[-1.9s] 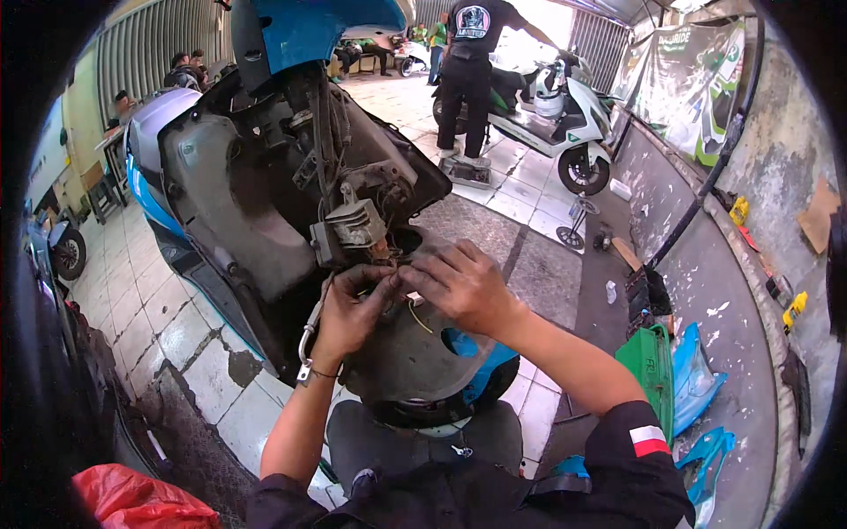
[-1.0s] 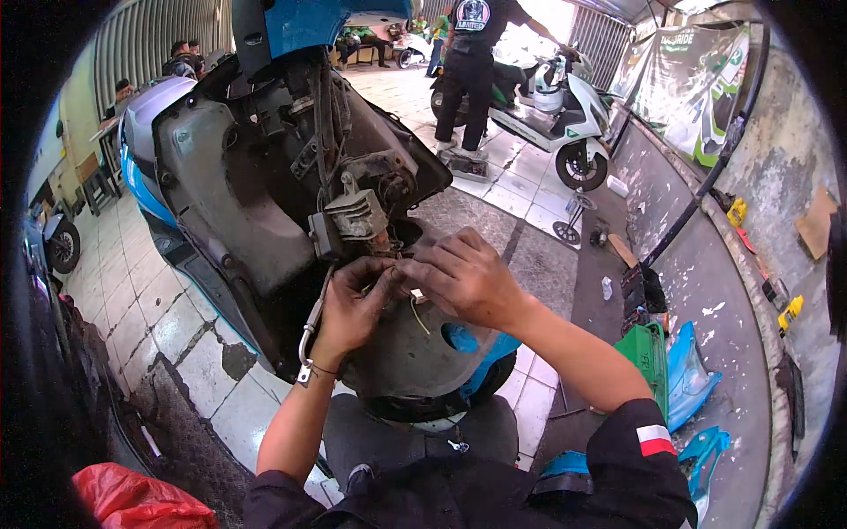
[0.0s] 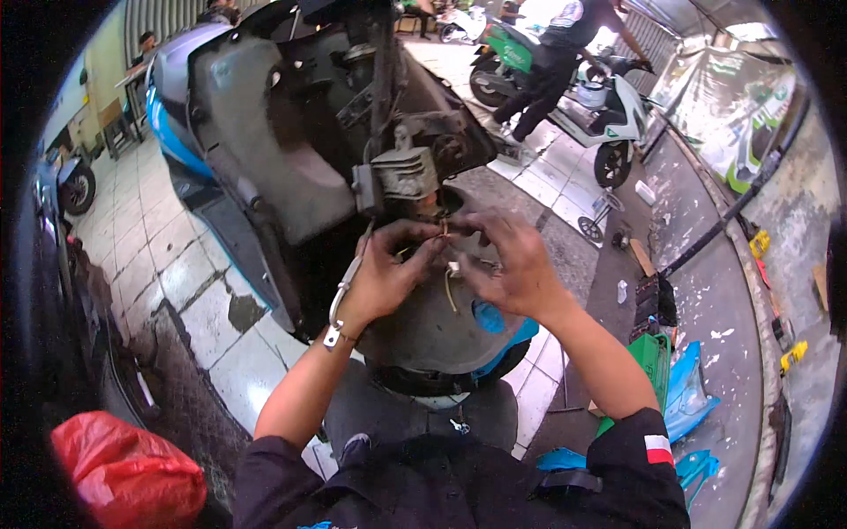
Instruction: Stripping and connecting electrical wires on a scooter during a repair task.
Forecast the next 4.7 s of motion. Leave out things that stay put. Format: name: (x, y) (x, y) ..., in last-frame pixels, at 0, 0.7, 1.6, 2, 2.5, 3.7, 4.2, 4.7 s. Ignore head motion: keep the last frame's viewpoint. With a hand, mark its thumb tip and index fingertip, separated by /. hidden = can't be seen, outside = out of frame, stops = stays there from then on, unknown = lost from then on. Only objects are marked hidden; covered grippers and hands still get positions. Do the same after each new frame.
thin wires with white plug connector: (451, 266) (452, 269) (444, 263) (439, 265) (440, 268) (437, 273) (419, 284) (423, 283)
left hand: (436, 244)/(435, 235) (438, 242)/(433, 226) (434, 243)/(433, 225) (423, 251)/(427, 235) (423, 247)/(422, 234) (429, 246)/(430, 232) (420, 251)/(422, 243) (427, 249)/(430, 240)
right hand: (466, 253)/(465, 222) (455, 239)/(454, 233) (456, 246)/(455, 223) (442, 236)/(447, 235) (451, 250)/(441, 234) (463, 246)/(451, 213) (452, 257)/(433, 238) (450, 245)/(450, 220)

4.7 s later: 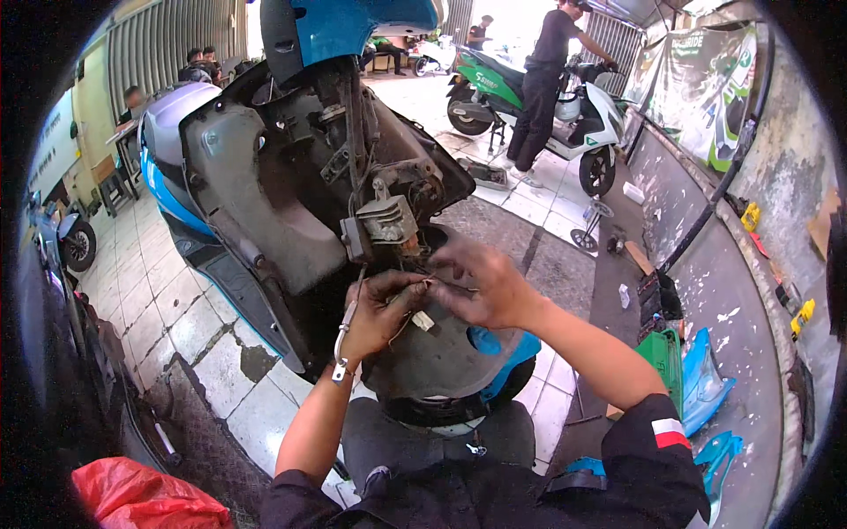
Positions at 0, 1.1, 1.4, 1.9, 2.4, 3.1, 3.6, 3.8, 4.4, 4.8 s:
thin wires with white plug connector: (421, 317) (419, 317) (418, 319) (421, 318) (419, 320) (419, 318) (415, 320) (414, 321) (405, 326) (404, 323)
left hand: (421, 286)/(423, 277) (419, 283)/(421, 276) (418, 284)/(420, 277) (422, 287)/(421, 279) (417, 283)/(420, 278) (417, 283)/(420, 278) (412, 282)/(416, 281) (414, 285)/(416, 282) (407, 290)/(408, 288) (403, 281)/(405, 281)
right hand: (440, 280)/(438, 256) (449, 285)/(430, 269) (448, 284)/(432, 269) (441, 284)/(439, 262) (446, 284)/(436, 273) (441, 287)/(431, 270) (446, 287)/(424, 275) (442, 286)/(422, 276) (426, 292)/(421, 274) (425, 292)/(415, 267)

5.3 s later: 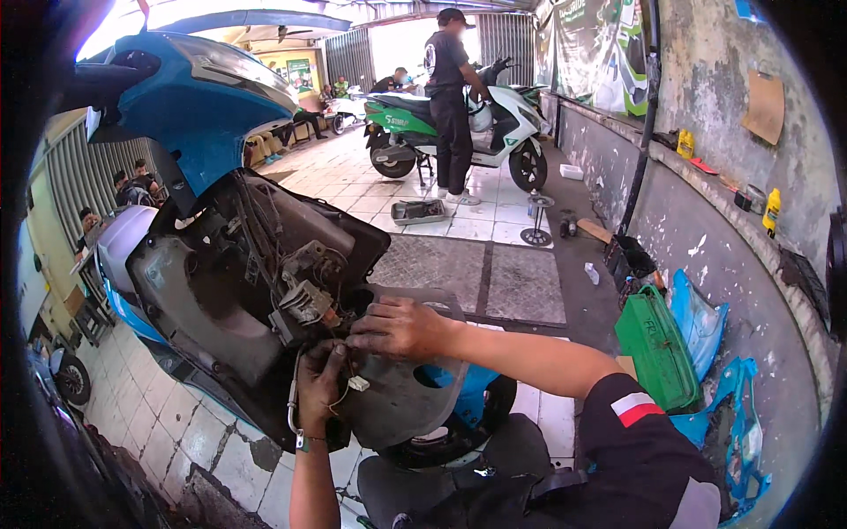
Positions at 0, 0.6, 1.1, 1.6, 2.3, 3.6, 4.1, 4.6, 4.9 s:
right hand: (376, 341)/(350, 336) (372, 339)/(349, 333) (364, 340)/(366, 344) (371, 348)/(352, 336) (367, 349)/(353, 337) (365, 350)/(352, 338) (369, 343)/(349, 334) (352, 339)/(359, 342) (354, 351)/(342, 332)

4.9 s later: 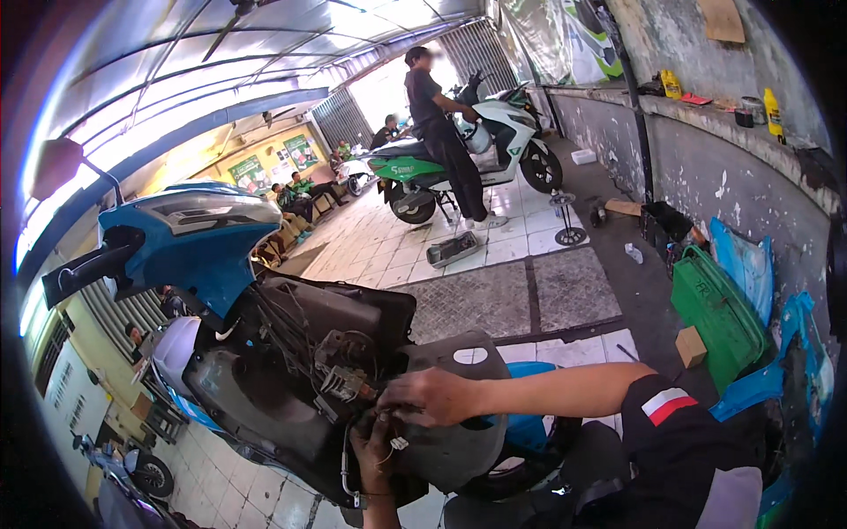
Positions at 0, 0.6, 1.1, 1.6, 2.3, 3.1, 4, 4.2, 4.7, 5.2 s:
thin wires with white plug connector: (397, 442) (396, 443) (404, 440) (403, 442) (413, 439) (416, 437) (424, 430) (428, 430) (434, 425) (424, 426)
left hand: (384, 411)/(390, 410) (383, 414)/(389, 414) (385, 411)/(388, 409) (388, 411)/(393, 411) (396, 412)/(397, 411) (394, 410)/(397, 409) (401, 405)/(402, 400) (408, 403)/(409, 398) (411, 402)/(408, 396) (405, 394)/(406, 390)
right hand: (400, 412)/(384, 398) (403, 411)/(396, 399) (400, 406)/(395, 395) (415, 403)/(392, 403) (410, 406)/(408, 398) (413, 412)/(407, 398) (425, 395)/(409, 395) (429, 393)/(417, 393) (427, 390)/(426, 384) (436, 377)/(411, 389)

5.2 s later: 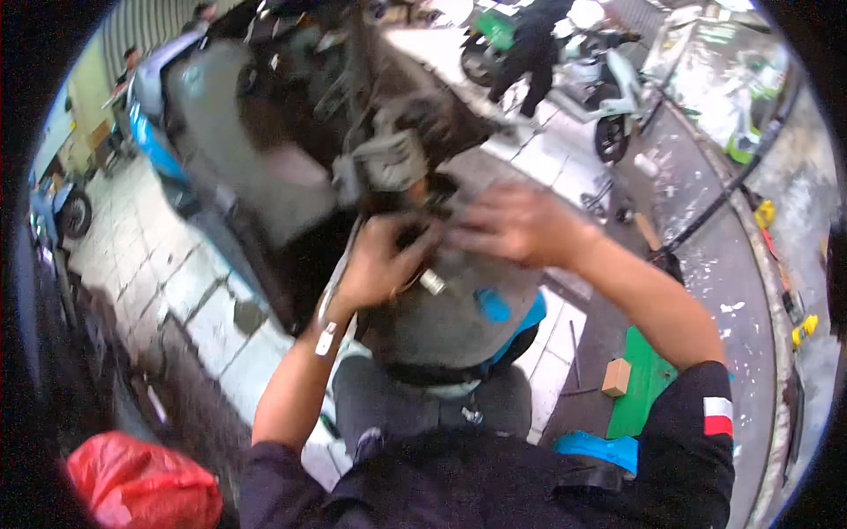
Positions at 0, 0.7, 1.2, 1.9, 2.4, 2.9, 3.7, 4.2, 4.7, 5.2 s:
thin wires with white plug connector: (430, 279) (428, 283) (424, 285) (415, 288) (395, 284) (413, 285) (420, 279) (425, 283) (412, 285) (414, 284)
left hand: (434, 231)/(431, 226) (431, 242)/(430, 234) (427, 244)/(428, 237) (419, 242)/(421, 241) (417, 235)/(420, 244) (422, 240)/(423, 240) (429, 238)/(429, 237) (430, 236)/(431, 236) (420, 242)/(422, 236) (421, 241)/(422, 238)
right hand: (483, 236)/(450, 230) (464, 247)/(450, 217) (463, 238)/(438, 227) (451, 252)/(432, 220) (454, 247)/(424, 235) (432, 238)/(433, 236) (461, 238)/(442, 226) (472, 226)/(450, 211) (443, 241)/(440, 231) (436, 233)/(445, 227)

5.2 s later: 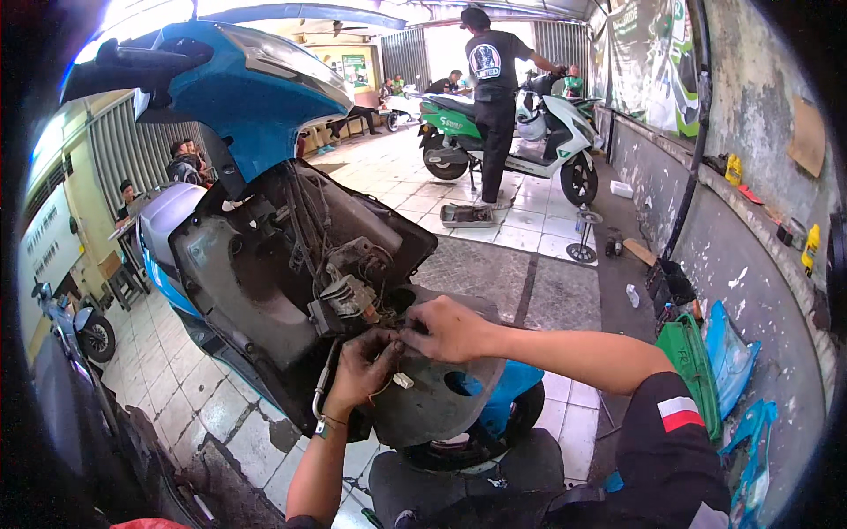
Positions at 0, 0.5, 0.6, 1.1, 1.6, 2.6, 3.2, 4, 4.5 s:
right hand: (406, 334)/(416, 326) (420, 341)/(402, 329) (421, 336)/(403, 331) (408, 333)/(411, 341) (427, 336)/(409, 328) (417, 340)/(412, 331) (416, 337)/(425, 332) (424, 341)/(420, 331) (419, 338)/(425, 341)

